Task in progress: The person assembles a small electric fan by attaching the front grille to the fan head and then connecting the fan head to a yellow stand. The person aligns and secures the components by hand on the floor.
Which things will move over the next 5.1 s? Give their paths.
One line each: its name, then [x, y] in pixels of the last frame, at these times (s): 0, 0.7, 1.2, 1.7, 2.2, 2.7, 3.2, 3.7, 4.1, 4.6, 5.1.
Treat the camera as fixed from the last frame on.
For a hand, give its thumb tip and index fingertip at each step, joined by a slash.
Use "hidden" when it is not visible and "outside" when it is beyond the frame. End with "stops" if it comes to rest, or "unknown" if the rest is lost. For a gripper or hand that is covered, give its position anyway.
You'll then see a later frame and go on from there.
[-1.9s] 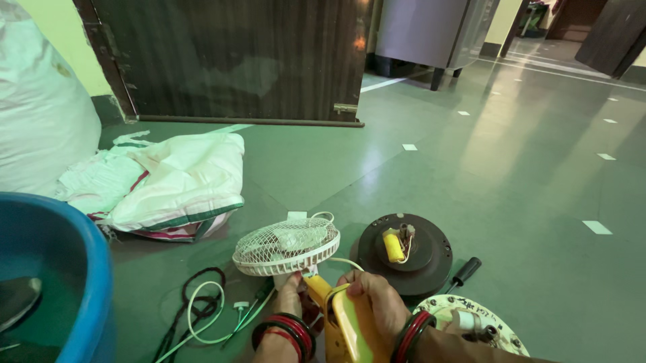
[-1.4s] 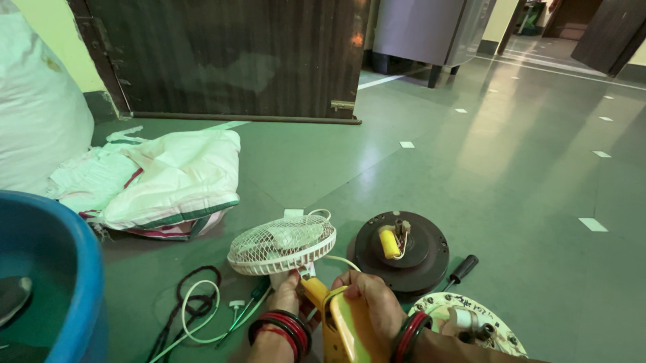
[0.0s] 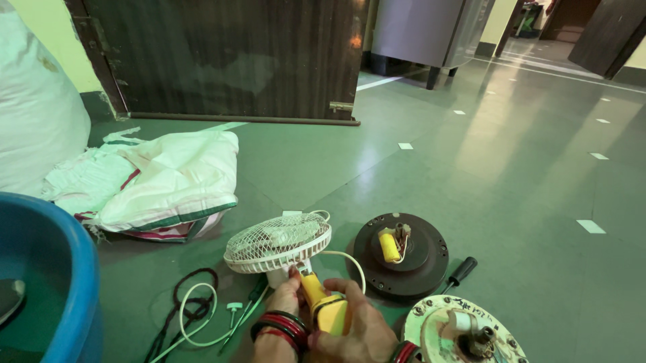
white fan head with grille: [278, 246] [279, 242] [281, 245] [283, 250] [288, 248] [271, 251] [253, 246] [263, 235] [263, 242] [266, 254] [265, 253]
yellow clip stand: [329, 313] [323, 299] [334, 316] [346, 330] [352, 320] [357, 233] [344, 222] [329, 206] [336, 211] [366, 162] [344, 155]
left hand: [296, 270]/[307, 272] [288, 269]/[299, 266] [291, 270]/[302, 270] [299, 270]/[302, 281] [303, 262]/[323, 221] [292, 244]/[297, 202] [239, 224]/[266, 207] [267, 223]/[272, 203] [271, 228]/[277, 205] [281, 232]/[269, 220] [274, 225]/[271, 212]
right hand: [314, 342]/[323, 285] [313, 303]/[325, 266] [313, 318]/[333, 278] [316, 319]/[341, 280] [318, 306]/[343, 271] [323, 218]/[333, 222] [315, 197]/[302, 201] [289, 179]/[274, 185] [287, 216]/[287, 199] [282, 222]/[270, 206] [272, 221]/[262, 201]

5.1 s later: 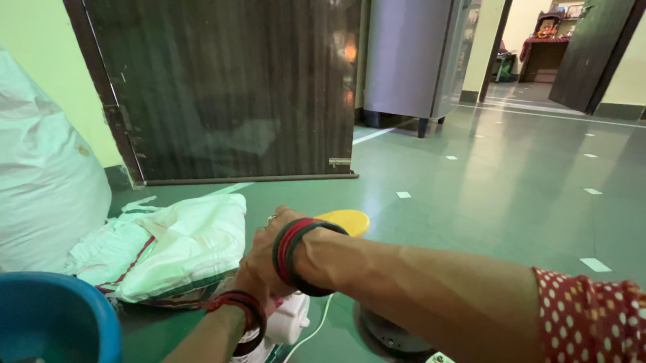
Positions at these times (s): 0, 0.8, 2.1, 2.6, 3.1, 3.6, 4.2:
white fan head with grille: [273, 318] [274, 303] [268, 313] [266, 313] [256, 312] [249, 316] [234, 324]
yellow clip stand: [338, 224] [355, 221] [318, 297] [321, 306] [313, 312] [311, 322] [301, 327]
left hand: [281, 288]/[277, 275] [276, 294]/[289, 270] [281, 333]/[260, 282] [288, 331]/[256, 287] [283, 339]/[251, 290] [279, 343]/[249, 293] [273, 351]/[252, 293]
right hand: [278, 290]/[269, 270] [298, 273]/[295, 252] [322, 288]/[318, 282] [332, 299]/[331, 294] [327, 304]/[322, 301] [323, 314]/[321, 310] [304, 313]/[300, 301]

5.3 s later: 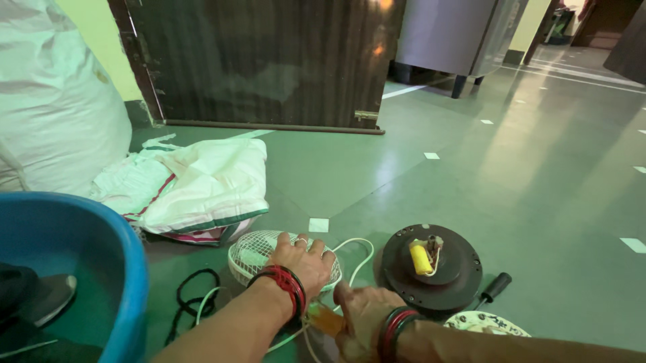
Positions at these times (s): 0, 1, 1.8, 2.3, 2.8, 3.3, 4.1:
white fan head with grille: [281, 264] [278, 265] [304, 259] [301, 234] [306, 237] [300, 241] [297, 266]
yellow clip stand: [335, 325] [354, 326] [360, 333] [352, 329] [348, 332] [349, 349] [369, 346]
left hand: [298, 302]/[319, 256] [302, 296]/[311, 251] [318, 290]/[326, 246] [338, 259]/[337, 242] [343, 263]/[344, 248] [336, 265]/[337, 246] [299, 300]/[305, 247]
right hand: [343, 333]/[345, 301] [339, 329]/[369, 303] [367, 320]/[382, 327] [356, 316]/[361, 285] [336, 324]/[344, 305] [339, 314]/[352, 301] [345, 302]/[362, 314]

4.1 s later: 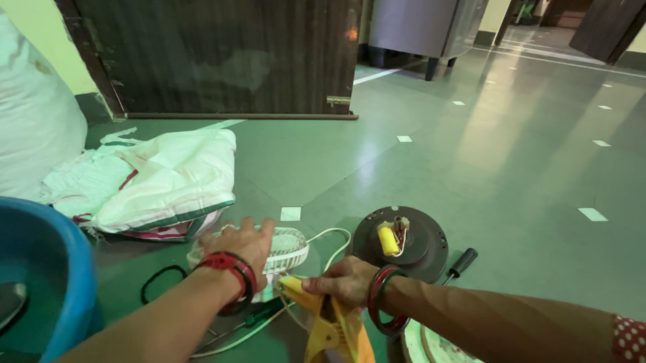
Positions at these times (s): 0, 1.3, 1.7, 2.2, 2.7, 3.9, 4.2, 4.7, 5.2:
white fan head with grille: [257, 252] [288, 266] [277, 266] [271, 268] [266, 268] [257, 267] [255, 270] [257, 272] [264, 268]
yellow clip stand: [333, 325] [334, 359] [334, 359] [328, 357] [258, 347] [222, 342] [216, 350] [220, 353] [285, 344]
left hand: [259, 286]/[265, 232] [284, 297]/[280, 233] [299, 321]/[271, 320] [311, 306]/[311, 306] [274, 317]/[271, 314] [242, 324]/[233, 309] [244, 327]/[231, 313] [247, 327]/[230, 314] [215, 293]/[200, 291]
right hand: [305, 284]/[327, 295] [317, 285]/[300, 237] [328, 285]/[313, 248] [312, 285]/[298, 249] [311, 274]/[274, 251] [285, 280]/[247, 251] [288, 282]/[250, 253] [288, 282]/[254, 255] [300, 279]/[258, 251]

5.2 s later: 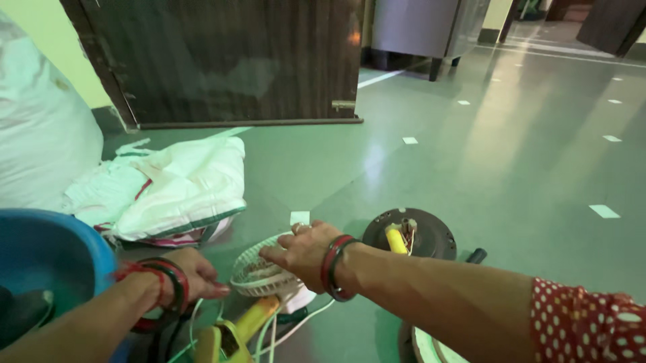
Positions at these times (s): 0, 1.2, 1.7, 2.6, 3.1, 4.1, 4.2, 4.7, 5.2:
white fan head with grille: [271, 267] [316, 261] [314, 260] [385, 304] [385, 304] [385, 304] [385, 304] [357, 277] [366, 287]
small metal bolt: hidden hidden hidden [265, 220] [364, 235] [366, 284] [370, 276] [360, 289] [351, 300]
left hand: [224, 293]/[208, 291] [220, 328]/[217, 323] [211, 337]/[209, 333] [270, 229]/[262, 213] [369, 216]/[370, 220] [362, 304]/[352, 277] [356, 306]/[347, 271] [331, 318]/[320, 270] [324, 313]/[324, 274]
right hand: [306, 279]/[265, 251] [350, 267]/[298, 256] [352, 271]/[298, 259] [333, 264]/[295, 230] [395, 240]/[387, 223] [390, 278]/[389, 254] [385, 281]/[379, 264] [343, 303]/[336, 280] [343, 309]/[337, 285]

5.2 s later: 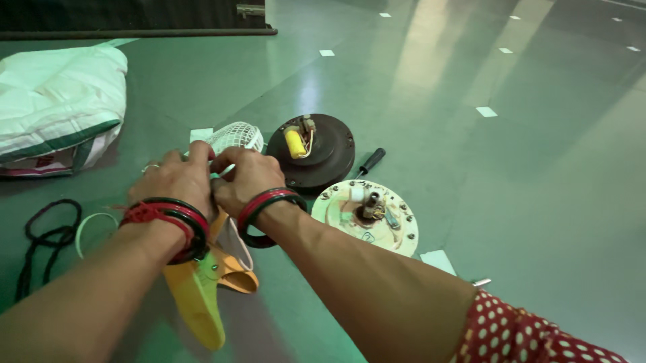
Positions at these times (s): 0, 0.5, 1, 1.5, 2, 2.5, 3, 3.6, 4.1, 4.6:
white fan head with grille: [227, 149] [218, 155] [212, 148] [208, 139] [205, 153] [206, 152] [206, 153] [205, 153] [208, 150] [204, 141]
yellow clip stand: [205, 277] [205, 277] [205, 277] [205, 277] [206, 235] [214, 240] [211, 241] [205, 245] [207, 252] [207, 252]
small metal bolt: [222, 170] [222, 185] [225, 186] hidden hidden hidden hidden hidden hidden hidden
left hand: [206, 195]/[201, 158] [211, 207]/[207, 156] [206, 193]/[203, 140] [197, 189]/[205, 143] [202, 198]/[192, 205] [206, 206]/[206, 214] [206, 212]/[207, 217] [203, 199]/[204, 207] [224, 185]/[157, 145] [201, 187]/[184, 144]
right hand: [220, 185]/[215, 165] [232, 176]/[236, 164] [238, 187]/[242, 177] [247, 187]/[251, 180] [235, 181]/[234, 172] [234, 181]/[231, 174] [226, 188]/[226, 180] [225, 183]/[227, 177] [226, 190]/[234, 178] [223, 187]/[225, 177]

